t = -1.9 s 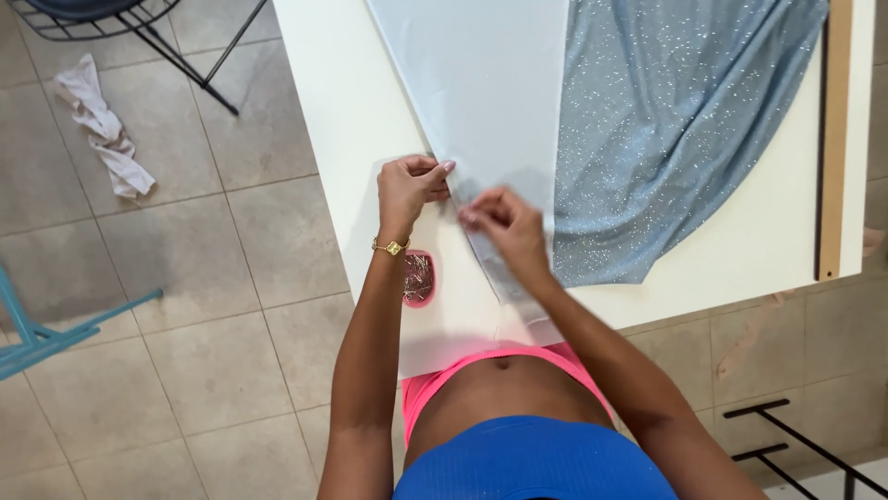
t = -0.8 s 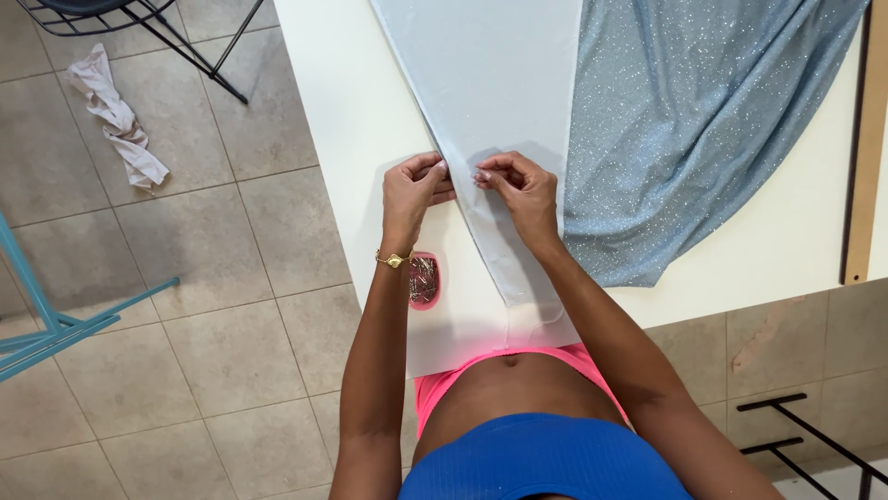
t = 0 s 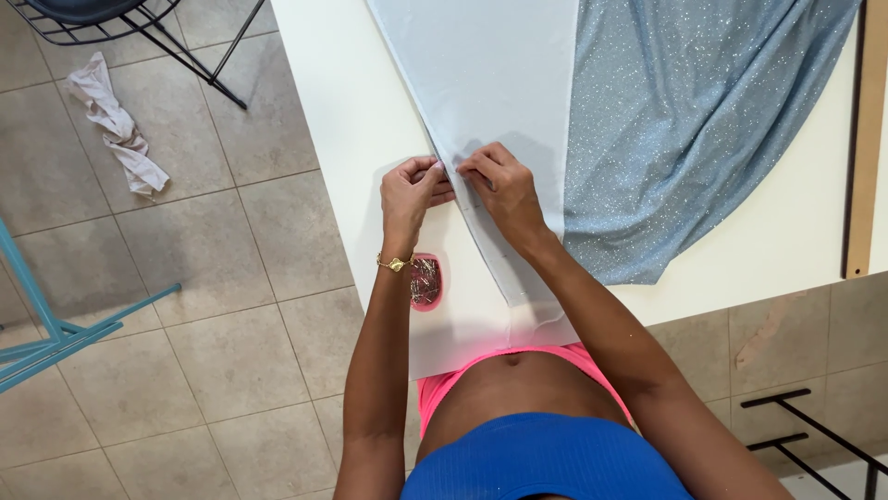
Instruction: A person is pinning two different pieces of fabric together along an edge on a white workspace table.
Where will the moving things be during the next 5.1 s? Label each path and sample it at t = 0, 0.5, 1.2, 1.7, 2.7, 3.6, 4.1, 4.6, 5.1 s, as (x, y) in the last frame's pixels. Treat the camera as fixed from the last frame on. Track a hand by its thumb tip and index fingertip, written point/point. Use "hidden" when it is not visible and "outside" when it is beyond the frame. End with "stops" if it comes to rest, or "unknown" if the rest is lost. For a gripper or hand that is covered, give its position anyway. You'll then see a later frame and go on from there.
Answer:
plain pale blue fabric: (494, 104) (495, 100) (493, 101) (492, 98) (493, 95) (493, 92) (497, 119) stops
left hand: (439, 166)/(443, 163) (450, 164)/(448, 162) (451, 165)/(450, 162) (452, 164)/(450, 162) (450, 161)/(450, 156) (442, 163)/(445, 154) (436, 154)/(446, 153) (437, 150)/(447, 150) (439, 152)/(451, 146)
right hand: (465, 169)/(460, 170) (469, 152)/(464, 157) (464, 153)/(458, 159) (467, 150)/(463, 157) (466, 154)/(464, 154) (473, 195)/(469, 193) (431, 282)/(428, 273) (439, 292)/(438, 280) (425, 286)/(429, 282)

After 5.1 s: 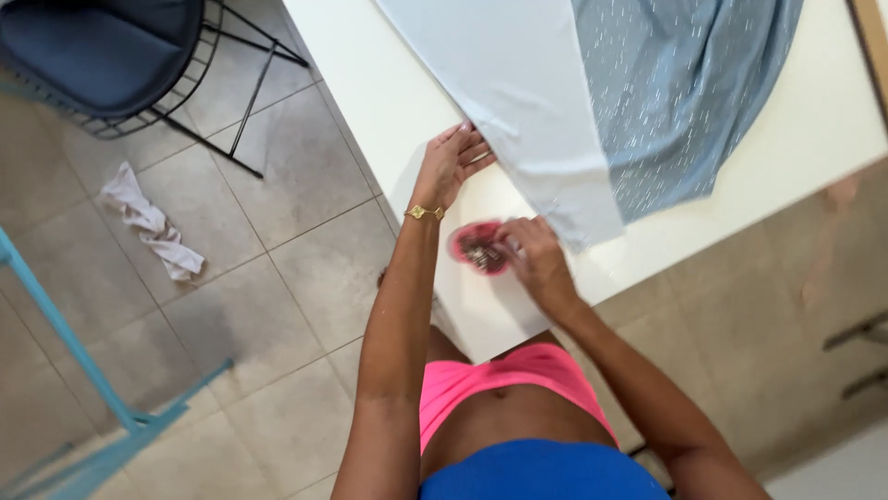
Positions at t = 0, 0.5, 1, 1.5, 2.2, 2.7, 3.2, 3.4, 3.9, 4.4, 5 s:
plain pale blue fabric: (516, 83) (476, 62) (462, 19) outside outside outside outside outside outside outside outside
pink heart-shaped pin dish: (480, 247) (468, 240) (469, 230) (473, 213) stops
left hand: (472, 125)/(479, 121) (470, 121)/(478, 118) (454, 108)/(461, 107) (450, 79)/(447, 92) (433, 55)/(437, 52) (433, 66)/(445, 67) (430, 61)/(439, 64) (430, 60)/(436, 64) (434, 80)/(442, 80) (443, 70)/(442, 77) (442, 64)/(441, 76)
right hand: (493, 246)/(496, 240) (485, 238)/(488, 235) (486, 224)/(487, 217) (486, 177)/(489, 177) outside outside outside outside (466, 47)/(468, 52) (454, 49)/(458, 53) (461, 42)/(458, 42)

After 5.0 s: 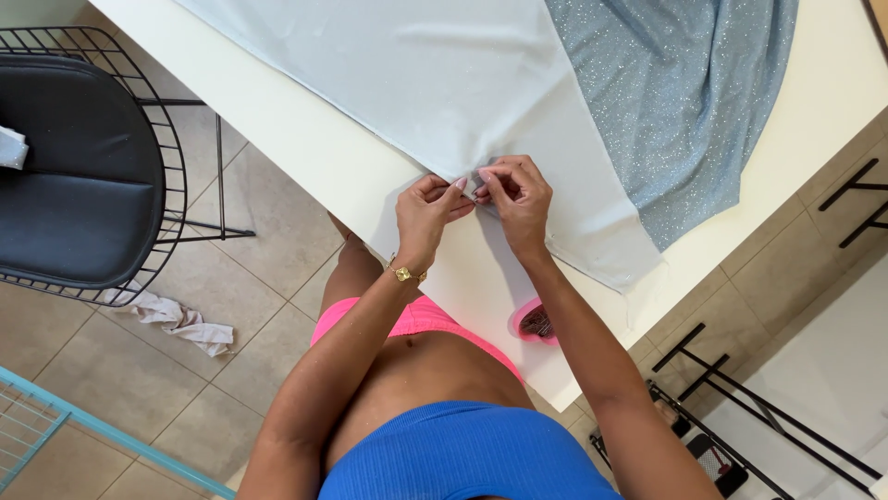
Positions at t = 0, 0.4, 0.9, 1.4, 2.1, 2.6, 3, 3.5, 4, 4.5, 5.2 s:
plain pale blue fabric: (455, 94) (457, 95) (456, 95) (460, 101) (481, 139) (477, 134) (473, 134) (474, 130) (480, 134) (480, 130) (471, 109)
left hand: (463, 181)/(461, 185) (464, 182)/(462, 183) (469, 187)/(469, 186) (465, 184)/(468, 189) (420, 165)/(425, 155) (415, 162)/(415, 144) (409, 156)/(405, 139) (404, 157)/(404, 149) (408, 154)/(407, 146) (411, 163)/(408, 152) (413, 163)/(413, 155)
right hand: (486, 172)/(482, 170) (478, 176)/(477, 174) (480, 173)/(482, 166) (473, 177)/(477, 174) (559, 317)/(564, 312) (544, 318)/(553, 321) (552, 324)/(561, 314) (547, 327)/(551, 317) (545, 332)/(545, 331) (542, 294)/(557, 276) (439, 161)/(430, 162)

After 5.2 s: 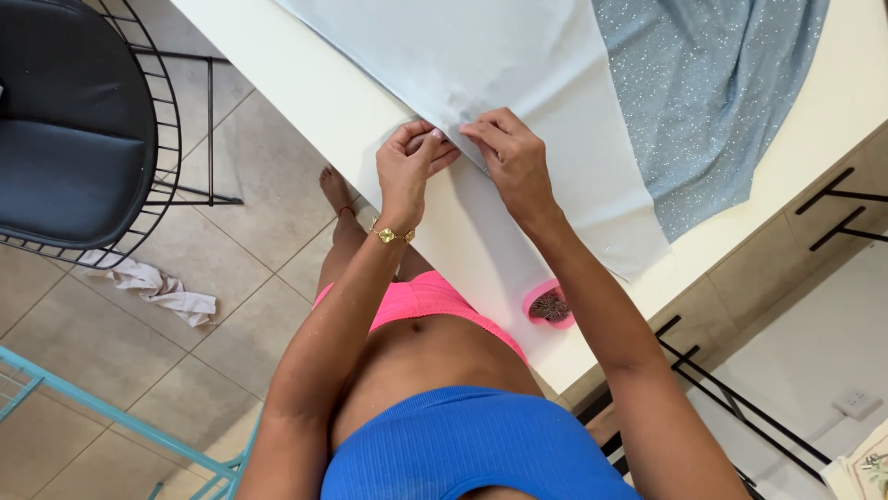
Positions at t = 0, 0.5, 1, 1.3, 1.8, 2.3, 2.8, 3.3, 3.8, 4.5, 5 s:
plain pale blue fabric: (506, 81) (508, 85) (510, 89) (508, 87) (509, 87) (509, 87) (507, 83) (508, 84) (508, 88) (526, 125) (530, 124)
left hand: (438, 134)/(437, 126) (442, 136)/(438, 125) (443, 126)/(439, 125) (449, 131)/(439, 129) (451, 134)/(442, 128) (450, 133)/(443, 128) (451, 134)/(443, 131) (451, 135)/(444, 125) (448, 135)/(442, 124) (466, 132)/(455, 132) (468, 133)/(456, 133)
right hand: (471, 133)/(461, 133) (472, 127)/(469, 129) (470, 127)/(467, 126) (481, 121)/(477, 121) (476, 129)/(472, 129) (469, 125)/(469, 130) (469, 123)/(468, 128) (468, 123)/(464, 126) (466, 129)/(465, 131) (582, 301)/(588, 297) (567, 310)/(572, 305)

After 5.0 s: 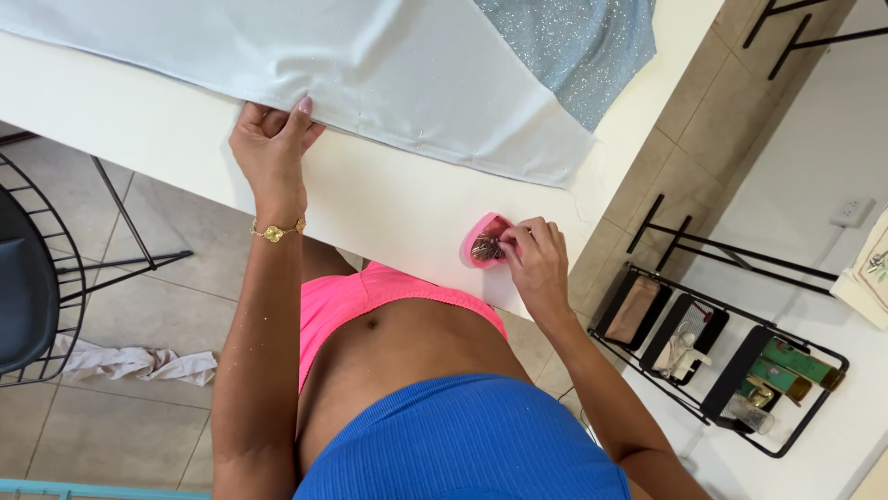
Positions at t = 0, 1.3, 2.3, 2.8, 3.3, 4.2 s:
plain pale blue fabric: (372, 64) (308, 19) outside outside outside outside
left hand: (307, 100)/(296, 106) (255, 92)/(264, 102) (252, 96)/(253, 87) (248, 100)/(245, 81) (254, 101)/(253, 84) (265, 109)/(260, 95)
right hand: (505, 242)/(506, 236) (488, 229)/(491, 218) (247, 60)/(257, 53) (249, 57)/(258, 53) (249, 59)/(257, 56) (251, 64)/(258, 61)

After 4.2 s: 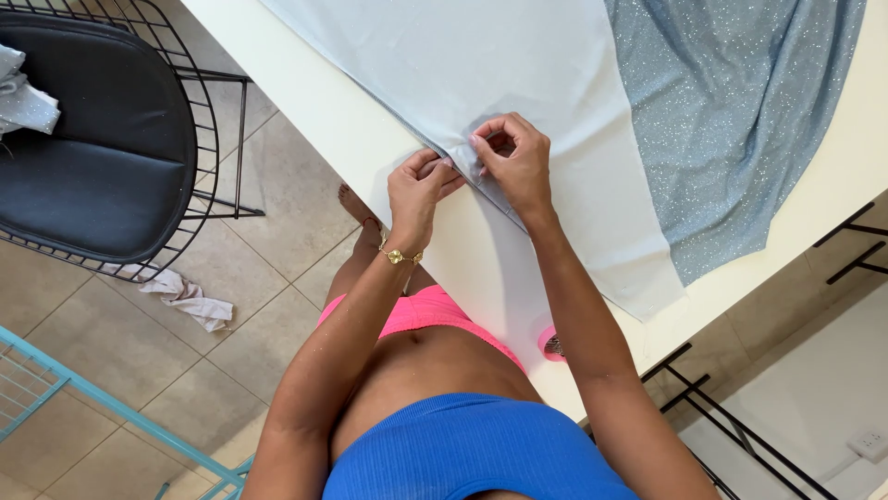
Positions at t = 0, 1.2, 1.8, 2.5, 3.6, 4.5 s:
plain pale blue fabric: (509, 97) (510, 96) (509, 93) (508, 91) (512, 124) (426, 16)
left hand: (449, 164)/(449, 151) (447, 148)/(447, 151) (452, 150)/(453, 153) (450, 147)/(455, 153) (403, 126)/(415, 113) (390, 98)/(379, 125)
right hand: (472, 138)/(477, 138) (465, 138)/(472, 139) (466, 131)/(469, 132) (496, 131)/(494, 119) (586, 357)/(587, 355) (396, 316)/(398, 311)

